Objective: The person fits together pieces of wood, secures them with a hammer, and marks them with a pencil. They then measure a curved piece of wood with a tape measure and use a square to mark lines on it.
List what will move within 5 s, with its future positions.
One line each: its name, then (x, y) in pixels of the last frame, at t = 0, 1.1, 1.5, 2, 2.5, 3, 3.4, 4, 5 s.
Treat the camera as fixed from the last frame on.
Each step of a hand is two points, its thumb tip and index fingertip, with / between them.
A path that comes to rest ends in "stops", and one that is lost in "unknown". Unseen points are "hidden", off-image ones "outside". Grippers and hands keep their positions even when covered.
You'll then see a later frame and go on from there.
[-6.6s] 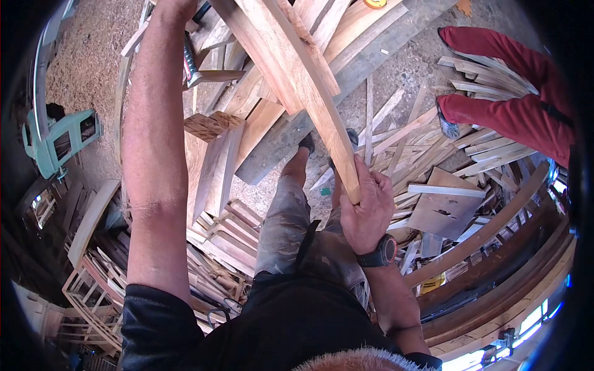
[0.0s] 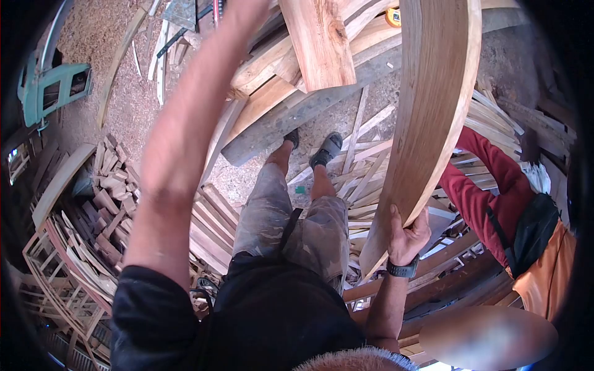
long curved wooden plank: (432, 102) (220, 129) (222, 152) (216, 148) (187, 85) (157, 76) (129, 71) (132, 65) (132, 65)
thick wooden block with a dark knot: (317, 39) (317, 39) (317, 39) (317, 39) (317, 39) (317, 39) (317, 39) (317, 39) (292, 13)
yellow pencil: hidden hidden hidden hidden hidden (112, 140) hidden hidden (339, 82)
left hand: outside (194, 221)/(218, 197) (138, 199)/(154, 184) (135, 194)/(146, 182) (98, 150)/(107, 140) (96, 145)/(102, 142) (88, 141)/(92, 139) (110, 123)/(118, 119) (191, 143)/(168, 114)
right hand: (397, 209)/(406, 201) (246, 268)/(238, 244) (233, 286)/(254, 275) (173, 255)/(186, 246) (99, 154)/(109, 149) (100, 116)/(107, 117) (137, 159)/(142, 152) (187, 213)/(189, 213) (303, 90)/(377, 87)

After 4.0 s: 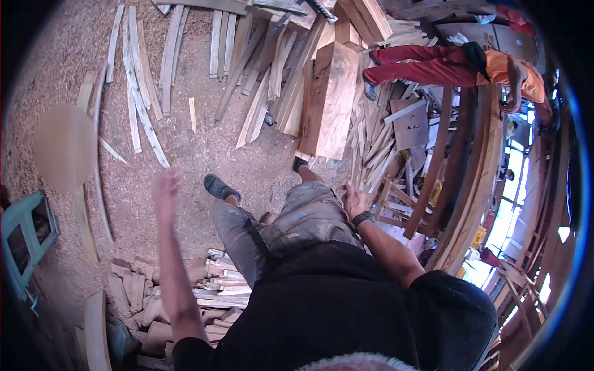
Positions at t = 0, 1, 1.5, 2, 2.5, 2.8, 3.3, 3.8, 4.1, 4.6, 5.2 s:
thick wooden block with a dark knot: (367, 17) (362, 5) (361, 7) (364, 13) (382, 43) (396, 53) (402, 63) (390, 68) (383, 67) (371, 69) (364, 109)
yellow pencil: hidden (389, 33) (381, 33) (389, 39) (421, 78) (434, 88) (447, 87) (446, 94) (443, 99) (423, 96) (384, 54)
left hand: (166, 173)/(171, 168) (346, 92)/(320, 74) (358, 69)/(343, 54) (368, 3)/(351, 8) (389, 26)/(374, 29) (403, 36)/(387, 41) (414, 50)/(386, 44) (406, 57)/(376, 50) (399, 56)/(370, 53) (380, 71)/(353, 64) (374, 117)/(359, 108)
right hand: (349, 178)/(341, 185) (381, 41)/(399, 31) (374, 40)/(387, 28) (381, 44)/(397, 33) (414, 74)/(411, 68) (430, 79)/(420, 78) (451, 76)/(433, 78) (441, 81)/(428, 80) (436, 87)/(425, 85) (420, 89)/(405, 83) (386, 63)/(362, 49)

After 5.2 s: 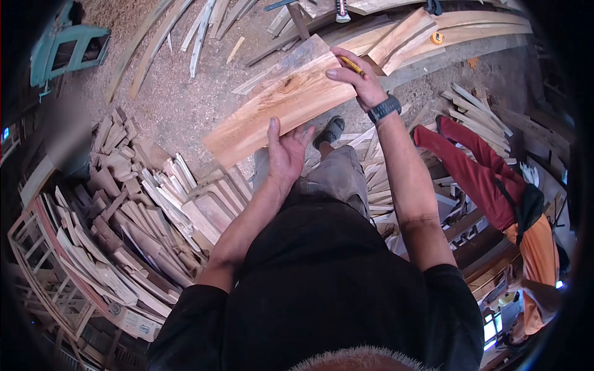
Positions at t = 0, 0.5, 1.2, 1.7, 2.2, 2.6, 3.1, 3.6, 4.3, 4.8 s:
thick wooden block with a dark knot: (278, 107) (277, 97) stops
yellow pencil: (352, 65) (351, 49) (364, 55) hidden hidden hidden hidden hidden (385, 72) (385, 74)
orange-yellow tape measure: (437, 38) (437, 38) (437, 38) (437, 38) (440, 43) (439, 41) (442, 44) (422, 97) (349, 89) (343, 91)
left hand: (272, 116)/(288, 108) (276, 107)/(290, 99) (281, 103)/(294, 97) (269, 104)/(285, 96) (266, 103)/(277, 96) (267, 105)/(279, 96) (273, 105)/(284, 96) (338, 105)/(341, 102) (355, 82)/(362, 74) (334, 80)/(343, 71)
right hand: (331, 71)/(331, 51) (322, 41)/(319, 38) (346, 30)/(330, 38) (432, 40)/(427, 38) (434, 46)/(443, 34) (431, 39)/(436, 30) (433, 43)/(439, 40) (424, 84)/(414, 91) (355, 81)/(345, 69) (352, 80)/(342, 61)

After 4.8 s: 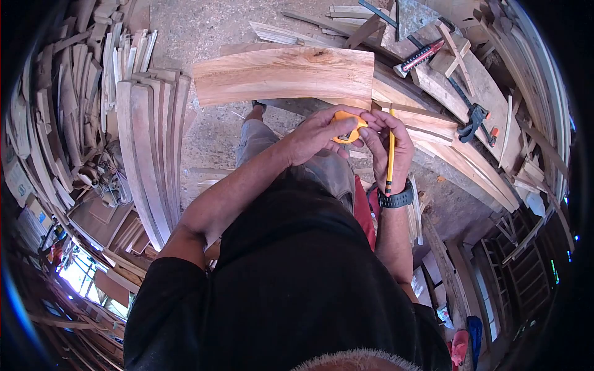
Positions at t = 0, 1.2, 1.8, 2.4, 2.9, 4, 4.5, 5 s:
yellow pencil: (391, 153) (445, 102) (445, 88) (451, 91) (451, 91) (400, 98) (395, 95) (395, 95)
orange-yellow tape measure: (347, 128) (282, 64) (281, 60) (291, 56) stops
left hand: (351, 117)/(363, 113) (299, 63)/(288, 55) (299, 53)/(293, 49) (312, 52)/(304, 49) stops
right hand: (362, 129)/(372, 109) (429, 70)/(434, 67) (431, 59)/(436, 58) (437, 62)/(443, 62) (437, 62)/(443, 62) (389, 72)/(388, 70) (380, 69)/(380, 68) (380, 70)/(380, 68)

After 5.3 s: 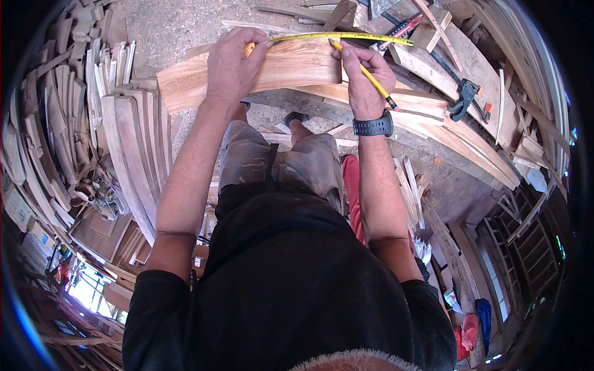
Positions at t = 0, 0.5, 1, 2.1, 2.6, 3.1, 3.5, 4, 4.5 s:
yellow pencil: (364, 73) (363, 73) (362, 72) (362, 74) (361, 72) (361, 71) (363, 73) (369, 80) (336, 85)
right hand: (345, 49)/(345, 48) (344, 49)/(343, 47) (342, 48)/(342, 47) (341, 48)/(342, 48) (341, 47)/(342, 47) (341, 46)/(341, 46) (342, 46)/(342, 48) (354, 53)/(353, 53) (314, 60)/(318, 56)

